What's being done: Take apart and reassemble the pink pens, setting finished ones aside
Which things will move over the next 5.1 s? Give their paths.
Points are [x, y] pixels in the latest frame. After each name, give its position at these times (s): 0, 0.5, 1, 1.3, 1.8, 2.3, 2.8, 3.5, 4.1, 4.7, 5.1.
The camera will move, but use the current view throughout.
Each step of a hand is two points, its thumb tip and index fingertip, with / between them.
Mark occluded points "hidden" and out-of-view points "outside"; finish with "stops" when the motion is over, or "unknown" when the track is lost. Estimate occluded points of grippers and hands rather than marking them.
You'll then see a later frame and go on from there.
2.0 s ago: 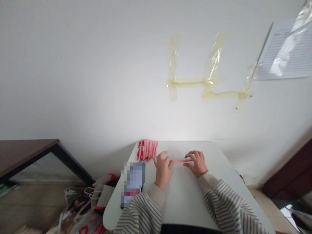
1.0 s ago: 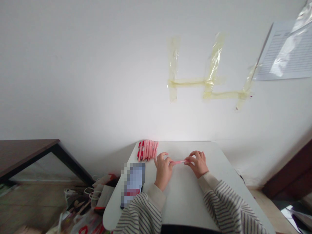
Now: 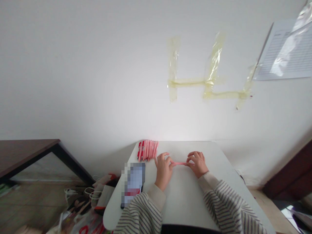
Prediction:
pink pen: [182, 163] [181, 163] [181, 163] [182, 159] [184, 157] [193, 161] [194, 161] [195, 161] [195, 161] [194, 161] [199, 157]
left hand: [173, 164]/[173, 164] [173, 163]/[173, 163] [173, 162]/[173, 164] [172, 161]/[172, 162] [175, 161]/[173, 162] [182, 173]/[179, 161] stops
right hand: [185, 163]/[186, 163] [184, 162]/[185, 163] [185, 162]/[185, 163] [187, 158]/[190, 151] [190, 155]/[192, 156] [199, 151]/[198, 149] [204, 152]/[203, 156] [203, 151]/[202, 156] [203, 150]/[201, 156] [197, 155]/[195, 149] [197, 153]/[198, 148]

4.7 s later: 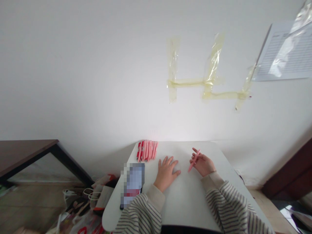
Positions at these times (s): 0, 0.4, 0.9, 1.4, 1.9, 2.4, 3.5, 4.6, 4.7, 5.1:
pink pen: [194, 161] [199, 157] [212, 148] [211, 147] [211, 147] [215, 151] stops
pink pen: [156, 150] [156, 150] [156, 150] [156, 150] [156, 150] [156, 150] [156, 148] [172, 153] [173, 154] [180, 159]
right hand: [197, 155]/[195, 149] [197, 153]/[198, 147] [211, 149]/[208, 145] [210, 146]/[208, 146] [211, 147]/[208, 144] [193, 157]/[189, 152] [191, 160]/[187, 156] [193, 157]/[190, 152] [192, 157]/[190, 151] [190, 159]/[186, 155]

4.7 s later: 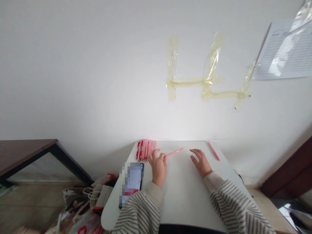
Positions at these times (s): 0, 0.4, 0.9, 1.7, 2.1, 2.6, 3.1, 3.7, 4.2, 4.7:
pink pen: [172, 153] [179, 158] stops
left hand: [165, 157]/[166, 157] [169, 159]/[171, 159] [173, 162]/[174, 159] [173, 163]/[175, 163] [171, 163]/[175, 162] [170, 163]/[175, 163] [170, 162]/[175, 161] stops
right hand: [191, 156]/[189, 150] [189, 158]/[186, 154] [188, 158]/[187, 158] stops

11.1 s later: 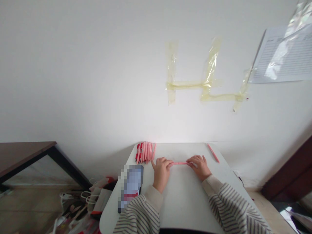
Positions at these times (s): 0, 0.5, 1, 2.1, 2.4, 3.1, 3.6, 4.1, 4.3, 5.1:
pink pen: [180, 163] [180, 163] [181, 163] [189, 158] [191, 158] [191, 159] [190, 159] [191, 159] [191, 159] [185, 165]
pink pen barrel section with white end: hidden hidden hidden [174, 159] [174, 158] [165, 158] [165, 158] [165, 158] [165, 158] [166, 155]
left hand: [171, 163]/[174, 163] [171, 164]/[174, 163] [171, 163]/[173, 163] [168, 163]/[170, 161] [166, 163]/[169, 160] [162, 162]/[161, 162] [162, 164]/[160, 162] [163, 163]/[160, 163] [163, 163]/[161, 162] [174, 169]/[176, 166]
right hand: [188, 162]/[186, 163] [188, 163]/[184, 160] [189, 163]/[186, 162] [193, 160]/[190, 158] [193, 160]/[191, 158] [193, 161]/[191, 159] [193, 161]/[190, 159] [193, 161]/[190, 159] [193, 161]/[190, 159] [189, 164]/[185, 163]

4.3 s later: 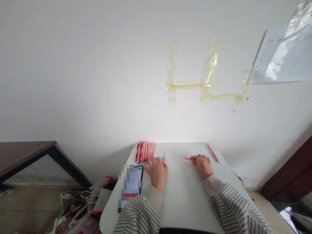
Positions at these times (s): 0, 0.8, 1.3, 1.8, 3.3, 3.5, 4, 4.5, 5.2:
pink pen: [191, 159] [185, 165] [183, 167] [183, 166] [183, 164] [183, 164] [183, 164] [184, 164] [187, 160]
left hand: [163, 163]/[161, 162] [174, 168]/[176, 165] [178, 169]/[178, 168] [177, 169]/[178, 170] [177, 170]/[177, 169] [177, 170]/[177, 169] [177, 170]/[177, 169] [177, 170]/[178, 169] [173, 166]/[172, 167]
right hand: [193, 161]/[190, 159] [189, 164]/[185, 163] [187, 166]/[183, 164] [189, 164]/[186, 161] [188, 161]/[186, 160] [188, 161]/[186, 160] [189, 161]/[187, 161] [189, 160]/[187, 160] [193, 160]/[191, 159]

